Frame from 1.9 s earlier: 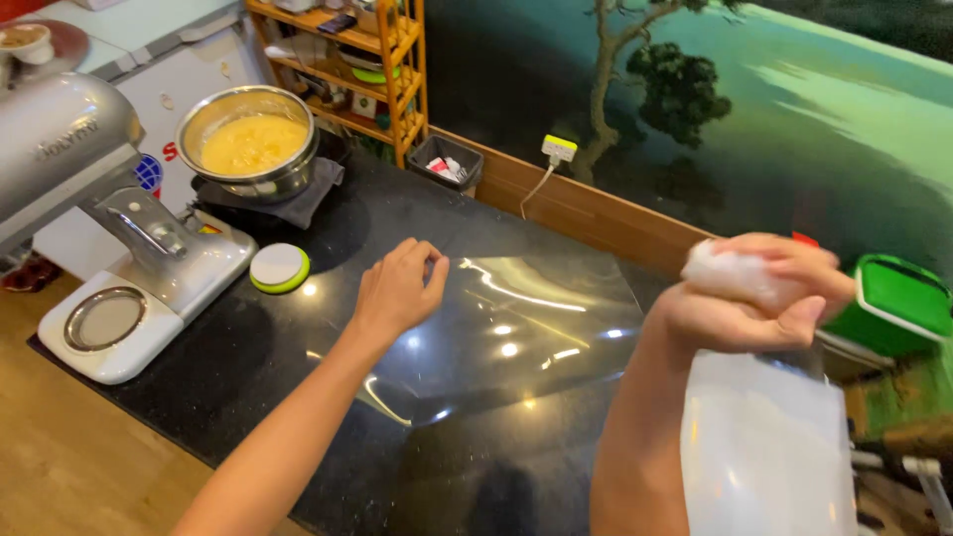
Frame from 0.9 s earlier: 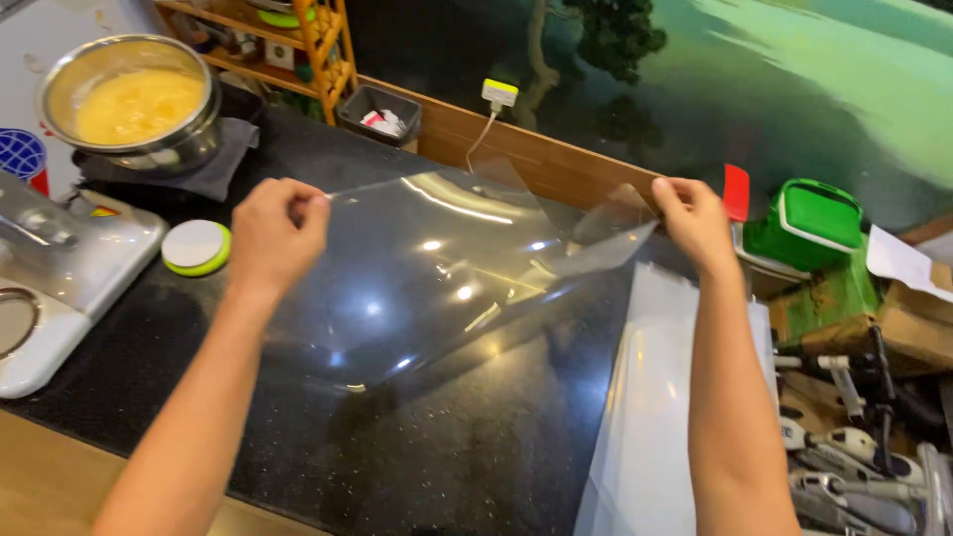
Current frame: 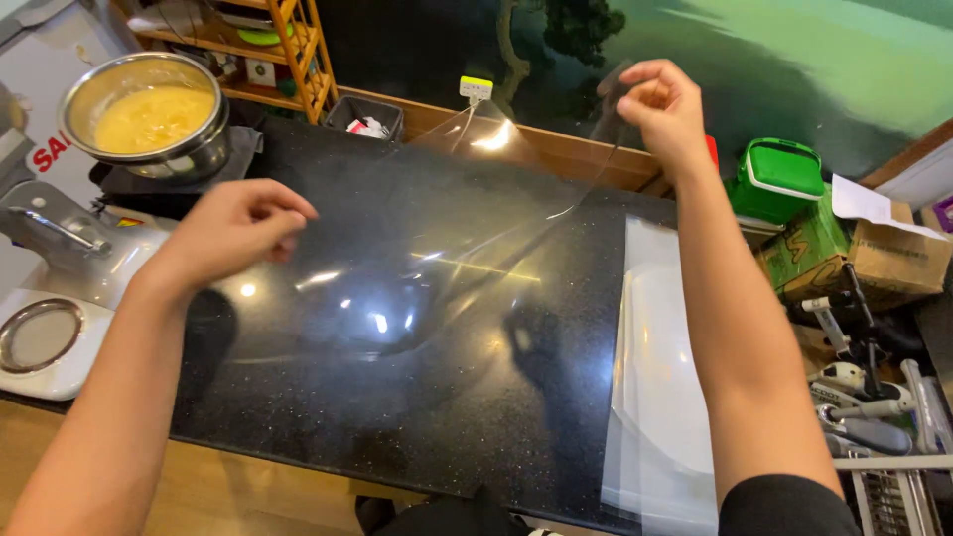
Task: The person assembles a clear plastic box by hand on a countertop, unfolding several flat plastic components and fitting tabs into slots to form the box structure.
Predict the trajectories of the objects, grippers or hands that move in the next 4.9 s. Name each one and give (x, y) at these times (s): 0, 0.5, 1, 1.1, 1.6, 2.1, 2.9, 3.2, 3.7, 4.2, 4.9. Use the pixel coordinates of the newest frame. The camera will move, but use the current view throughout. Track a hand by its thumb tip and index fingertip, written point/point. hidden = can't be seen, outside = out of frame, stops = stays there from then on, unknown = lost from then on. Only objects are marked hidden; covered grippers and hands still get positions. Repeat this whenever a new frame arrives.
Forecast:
clear plastic box sheet: (439, 238) (532, 240) (517, 238) (511, 233) (538, 218) (492, 267) (498, 264) (510, 257) (519, 253) (513, 254) (506, 253)
left hand: (298, 217)/(305, 217) (501, 318)/(520, 306) (470, 254)/(474, 246) (467, 256)/(471, 249) (526, 170)/(525, 163) (547, 243)/(541, 229) (568, 265)/(571, 258) (573, 267)/(575, 260) (586, 269)/(592, 262) (575, 279)/(588, 265) (551, 273)/(558, 278)
right hand: (621, 105)/(627, 81) outside (480, 207)/(472, 173) (528, 240)/(521, 187) (603, 308)/(631, 236) (660, 268)/(664, 256) (631, 264)/(628, 253) (610, 267)/(615, 256) (598, 269)/(605, 261) (590, 279)/(593, 268) (568, 275)/(566, 265)

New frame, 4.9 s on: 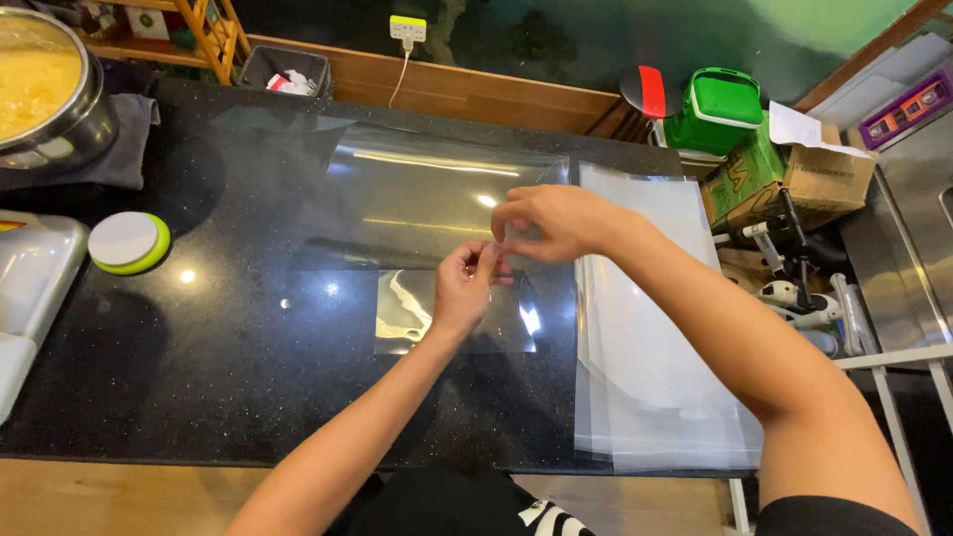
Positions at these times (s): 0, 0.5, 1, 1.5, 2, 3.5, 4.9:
clear plastic box sheet: (439, 231) (435, 234) (437, 221) (455, 223) (453, 214) (481, 207) (467, 235)
left hand: (492, 247)/(500, 251) (495, 252)/(505, 257) (504, 249)/(507, 264) (501, 236)/(495, 257) (416, 150)/(400, 172) (400, 209)/(412, 193) (367, 272)/(364, 257)
right hand: (509, 253)/(505, 240) (510, 254)/(515, 239) (515, 237)/(524, 234) (530, 221)/(500, 226) (497, 268)/(504, 269) (432, 156)/(423, 150) (420, 248)/(413, 227)

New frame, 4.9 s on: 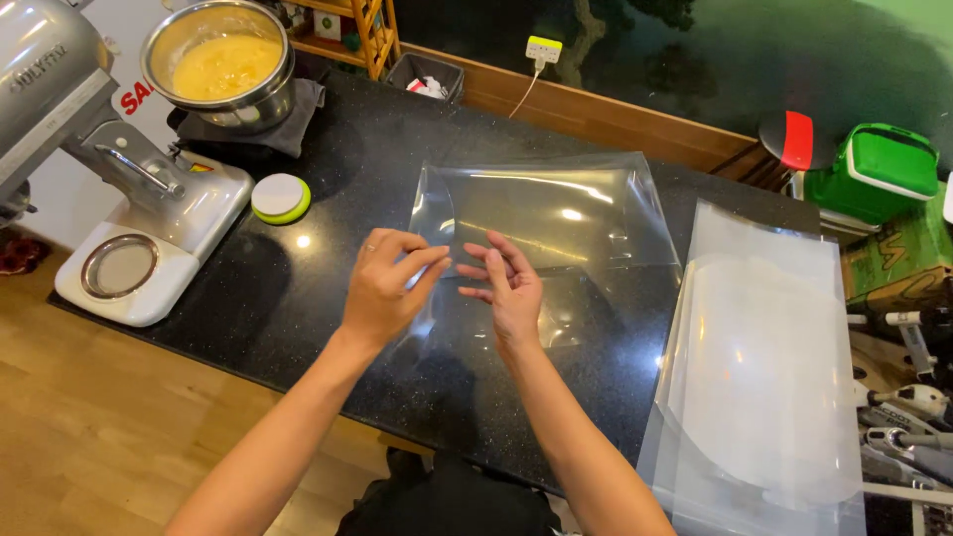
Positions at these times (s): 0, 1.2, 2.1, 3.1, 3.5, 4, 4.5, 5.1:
clear plastic box sheet: (536, 246) (536, 240) (535, 242) (528, 240) (524, 243) (514, 246) stops
left hand: (442, 262)/(441, 250) (455, 246)/(460, 234) (462, 256)/(466, 242) (460, 251)/(465, 241) (465, 249)/(473, 234) (461, 257)/(455, 254) (462, 258)/(460, 254) (452, 254)/(448, 248)
right hand: (493, 252)/(491, 233) (465, 247)/(466, 228) (470, 244)/(465, 236) (466, 253)/(460, 232) (469, 253)/(465, 228) (459, 252)/(452, 247) (461, 247)/(455, 246) (451, 248)/(449, 243)

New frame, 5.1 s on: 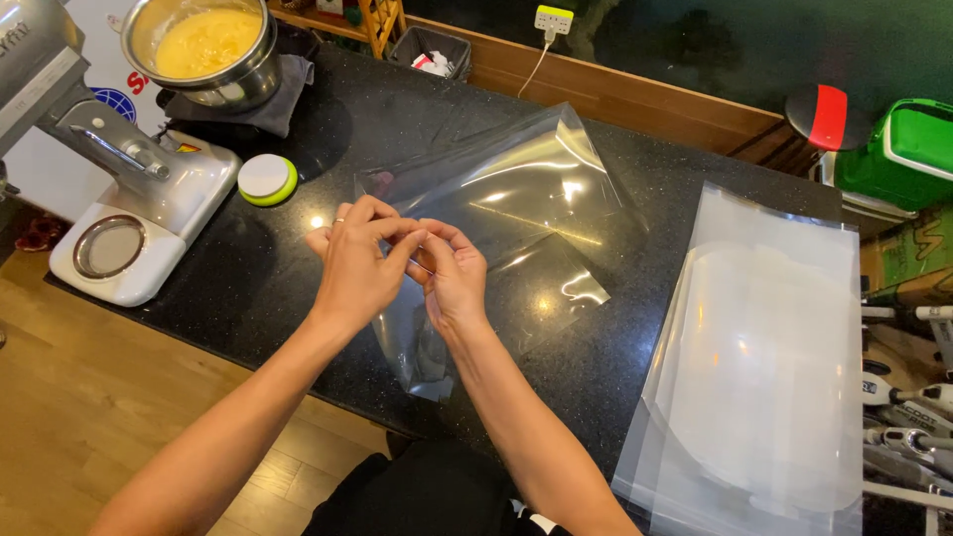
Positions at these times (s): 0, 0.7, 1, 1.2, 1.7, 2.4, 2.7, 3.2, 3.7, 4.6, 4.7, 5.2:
clear plastic box sheet: (491, 231) (491, 230) (490, 230) (490, 229) (492, 228) (503, 238) (499, 232) (492, 238) (503, 219) (499, 204) (531, 220) (570, 220)
left hand: (422, 237)/(419, 230) (417, 238)/(421, 231) (409, 242)/(415, 233) (411, 245)/(418, 234) (417, 245)/(425, 228) (441, 260)/(440, 242) (435, 251)/(434, 233) (425, 250)/(423, 233) (442, 166)/(386, 170) (312, 222)/(351, 225) (375, 222)/(397, 226) (440, 191)/(465, 199)
right hand: (427, 231)/(426, 224) (424, 235)/(415, 229) (424, 235)/(416, 229) (422, 233)/(417, 227) (436, 241)/(425, 225) (455, 251)/(442, 251) (450, 248)/(442, 247) (442, 243)/(434, 248) (462, 199)/(459, 200) (633, 220)/(641, 204) (641, 259)/(650, 244) (680, 304)/(684, 293)

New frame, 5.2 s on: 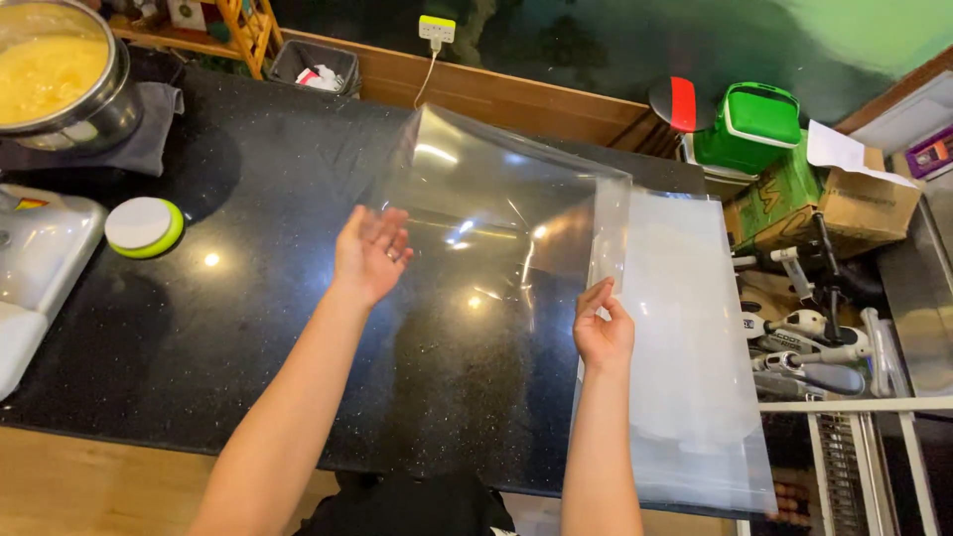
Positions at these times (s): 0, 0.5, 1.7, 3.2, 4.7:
clear plastic box sheet: (499, 223) (454, 210) (471, 220) (469, 229) (474, 230)
left hand: (360, 207)/(389, 213) (399, 155)/(403, 166) (504, 259)/(510, 254) (534, 267)/(549, 265) (527, 265)/(542, 246)
right hand: (607, 291)/(609, 281) (543, 299)/(514, 294) (624, 267)/(632, 250) (541, 270)/(549, 266) (532, 285)/(534, 272)

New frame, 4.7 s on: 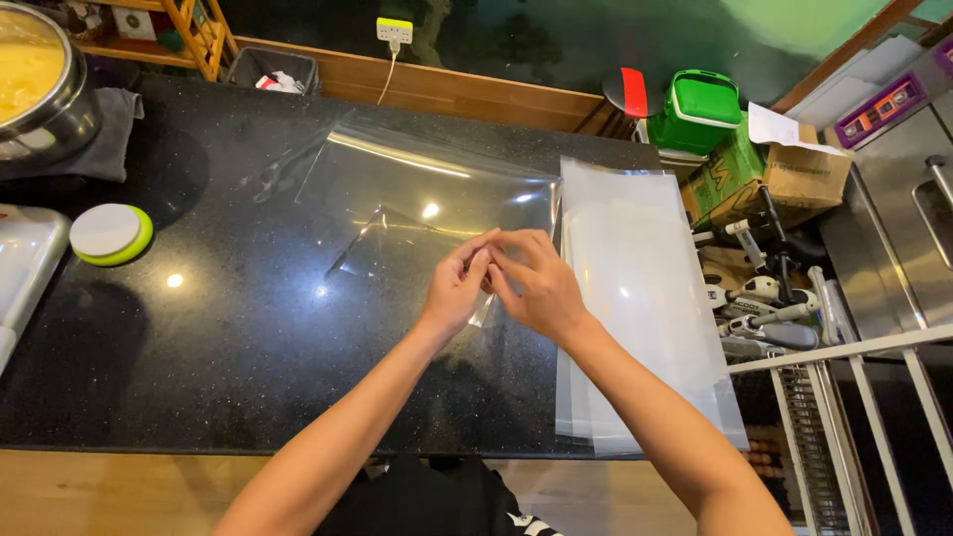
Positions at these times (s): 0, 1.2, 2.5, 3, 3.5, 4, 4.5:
clear plastic box sheet: (432, 223) (434, 224) (432, 224) (444, 222) (457, 237) (450, 234) (455, 240)
left hand: (486, 254)/(499, 235) (471, 264)/(485, 284) (483, 264)/(490, 268) (395, 233)/(399, 237) (335, 226)/(331, 210) (262, 217)/(259, 213) (393, 270)/(389, 250)
right hand: (492, 268)/(492, 255) (480, 290)/(488, 267) (476, 270)/(487, 263) (504, 255)/(492, 271) (500, 256)/(490, 263) (451, 255)/(442, 247) (402, 274)/(401, 246)

